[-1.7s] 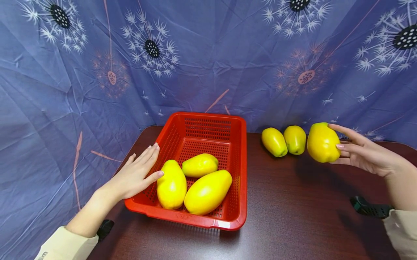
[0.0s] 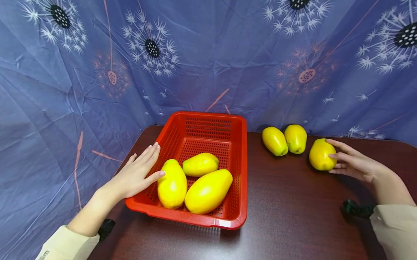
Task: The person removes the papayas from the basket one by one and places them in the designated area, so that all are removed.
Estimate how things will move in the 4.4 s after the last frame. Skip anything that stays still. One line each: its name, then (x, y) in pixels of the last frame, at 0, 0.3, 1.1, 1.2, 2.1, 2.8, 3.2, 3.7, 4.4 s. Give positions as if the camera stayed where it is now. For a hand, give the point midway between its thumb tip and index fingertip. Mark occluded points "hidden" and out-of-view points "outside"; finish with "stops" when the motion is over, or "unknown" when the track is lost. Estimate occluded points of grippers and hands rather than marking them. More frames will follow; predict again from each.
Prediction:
small yellow papaya: (323, 155) (322, 152) (319, 146) (319, 145) (318, 143) stops
right hand: (334, 148) (331, 144) (326, 137) stops

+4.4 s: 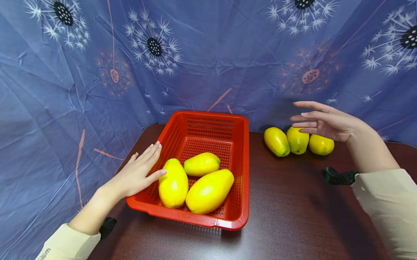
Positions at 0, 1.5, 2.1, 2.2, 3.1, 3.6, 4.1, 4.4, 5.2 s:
small yellow papaya: (202, 164) (202, 164) (202, 164) (202, 164) (202, 165) (201, 164) (201, 155) (202, 143) (201, 123)
right hand: (304, 109) (217, 111) (201, 127) (201, 132) (201, 162) (200, 158) (200, 148) (203, 134) (209, 111)

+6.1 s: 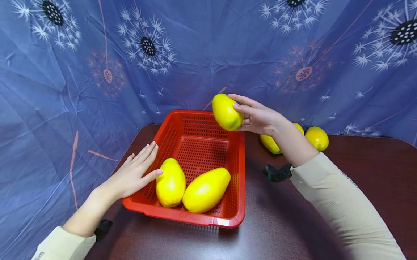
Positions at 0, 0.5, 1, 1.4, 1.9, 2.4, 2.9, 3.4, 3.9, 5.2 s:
small yellow papaya: (227, 112) (253, 119) (274, 138) (283, 159) (281, 170) (278, 171) stops
right hand: (235, 100) (262, 107) (283, 128) (289, 149) (286, 161) (282, 161) (282, 163) (284, 161) (284, 162) (289, 138)

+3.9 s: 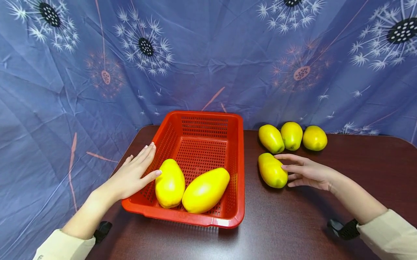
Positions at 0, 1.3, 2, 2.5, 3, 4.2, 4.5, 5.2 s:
right hand: (283, 162) (287, 138) (243, 119) (208, 119) (184, 134) (171, 156) (170, 164) (165, 172)

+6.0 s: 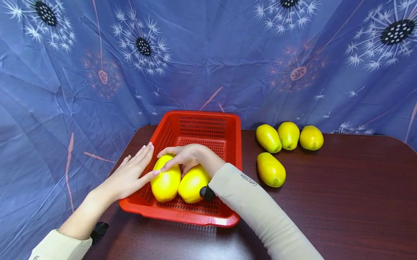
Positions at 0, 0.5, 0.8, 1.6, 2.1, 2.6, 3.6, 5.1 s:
large yellow papaya: (166, 178) (168, 168) (171, 163) (178, 149) (187, 138) (204, 129) (245, 125) (293, 149)
right hand: (162, 165) (166, 153) (169, 148) (179, 133) (190, 121) (208, 112) (253, 106) (302, 131)

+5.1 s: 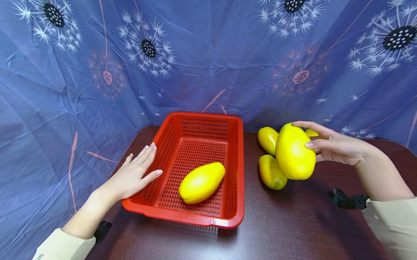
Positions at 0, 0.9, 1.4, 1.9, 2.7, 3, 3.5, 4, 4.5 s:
large yellow papaya: (295, 152) (306, 173) (303, 174) stops
right hand: (305, 134) (314, 157) (309, 159) (308, 159) (310, 158) (314, 156) (317, 141) (285, 134) (237, 143)

